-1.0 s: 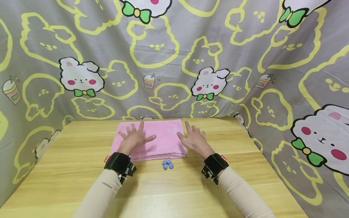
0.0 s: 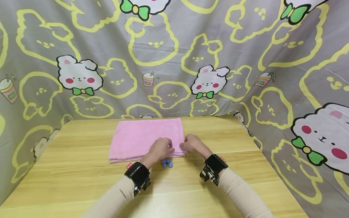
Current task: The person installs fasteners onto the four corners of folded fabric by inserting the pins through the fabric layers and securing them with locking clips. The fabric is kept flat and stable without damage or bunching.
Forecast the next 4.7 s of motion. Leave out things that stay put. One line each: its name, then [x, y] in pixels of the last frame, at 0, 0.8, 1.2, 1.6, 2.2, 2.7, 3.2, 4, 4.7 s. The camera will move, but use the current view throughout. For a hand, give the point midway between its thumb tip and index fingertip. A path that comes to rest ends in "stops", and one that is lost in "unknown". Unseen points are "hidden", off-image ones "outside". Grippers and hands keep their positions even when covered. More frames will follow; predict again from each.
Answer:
small fastener pin: hidden hidden hidden hidden hidden hidden hidden [202, 146] [190, 141]
left hand: [173, 150] [176, 151] [176, 146] [177, 142] [176, 141] [175, 140] [174, 140] [173, 140] [173, 136]
right hand: [184, 147] [182, 143] [182, 140] [187, 136] [201, 142] [204, 151] [204, 151] [205, 146] [193, 144]

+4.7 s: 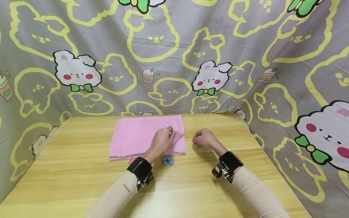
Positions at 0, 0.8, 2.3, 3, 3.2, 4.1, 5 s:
small fastener pin: [191, 139] [179, 136] [180, 136] [179, 135] [179, 135] hidden hidden
left hand: [174, 134] [172, 133] [175, 134] [178, 135] [178, 135] [182, 138] [181, 140]
right hand: [194, 142] [180, 141] [180, 140] [180, 139] stops

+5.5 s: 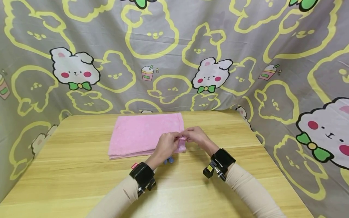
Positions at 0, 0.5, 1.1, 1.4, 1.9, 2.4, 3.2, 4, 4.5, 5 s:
round blue locking clip: [165, 158] [165, 158] [165, 158] [165, 158] [165, 158] [166, 156] [172, 135] [176, 134] stops
left hand: [180, 139] [179, 140] [171, 140] [168, 148] [167, 156] [164, 157] [173, 136] [177, 134] stops

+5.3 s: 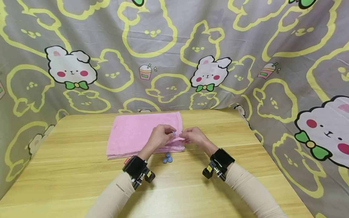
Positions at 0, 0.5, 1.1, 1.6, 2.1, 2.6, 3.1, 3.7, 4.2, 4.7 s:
left hand: [175, 134] [176, 134] [177, 133] [177, 133] [178, 134] [177, 137] [172, 135] [141, 117] [136, 125] [137, 127]
right hand: [180, 137] [180, 136] [180, 136] [180, 136] [179, 136] [180, 136] [181, 134] [184, 133] stops

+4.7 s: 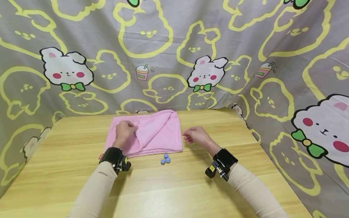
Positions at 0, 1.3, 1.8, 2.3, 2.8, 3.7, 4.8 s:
small fastener pin: hidden hidden hidden hidden [199, 142] [188, 140] [178, 139]
left hand: [134, 128] [175, 150] [175, 148] [176, 148] [176, 147] [171, 138] [172, 140]
right hand: [184, 134] [186, 134] [198, 134] [201, 139] [203, 139] [189, 139] [178, 145]

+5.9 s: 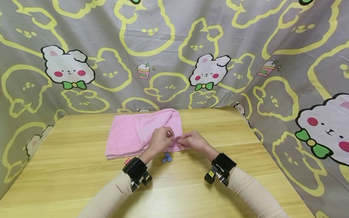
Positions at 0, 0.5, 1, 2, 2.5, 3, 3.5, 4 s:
left hand: [173, 139] [174, 139] [174, 138] [176, 136] [178, 138] [179, 141] [179, 143] [180, 144]

